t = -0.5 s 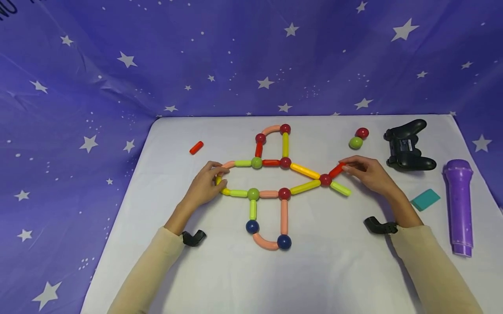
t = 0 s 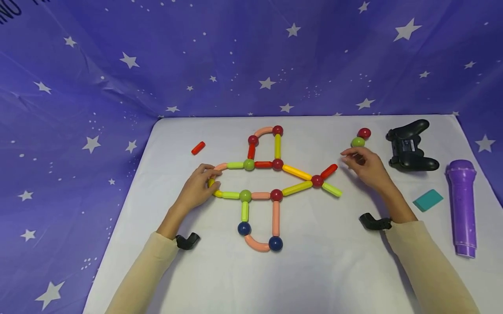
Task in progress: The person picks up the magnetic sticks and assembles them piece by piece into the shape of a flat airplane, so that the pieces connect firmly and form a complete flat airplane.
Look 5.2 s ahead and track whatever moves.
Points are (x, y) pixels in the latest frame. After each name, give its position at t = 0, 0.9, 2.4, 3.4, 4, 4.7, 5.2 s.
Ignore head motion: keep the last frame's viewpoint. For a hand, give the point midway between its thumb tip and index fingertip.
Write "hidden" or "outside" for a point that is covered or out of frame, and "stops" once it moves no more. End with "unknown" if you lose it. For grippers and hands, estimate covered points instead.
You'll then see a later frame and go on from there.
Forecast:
green magnetic ball: (358, 142) (353, 151) (343, 166) stops
red magnetic ball: (364, 133) (364, 133) (364, 133) (357, 173) (349, 198) stops
left hand: (219, 178) (315, 170) (329, 173) (328, 187) (328, 187) (324, 180) (196, 139)
right hand: (343, 157) (351, 148) (358, 137) (355, 174) (347, 200) (349, 198) (352, 200)

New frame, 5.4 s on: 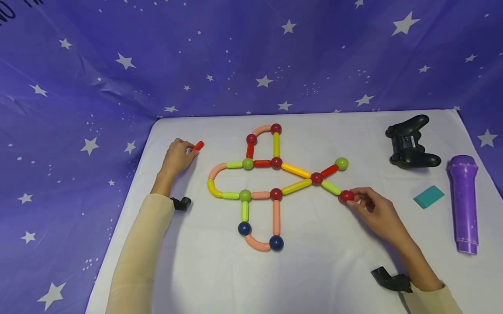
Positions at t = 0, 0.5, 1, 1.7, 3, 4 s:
short red magnetic stick: (197, 147) (219, 139) (315, 164) (346, 185) (345, 181) hidden
left hand: (192, 148) (216, 142) (313, 163) (346, 179) (348, 174) unknown

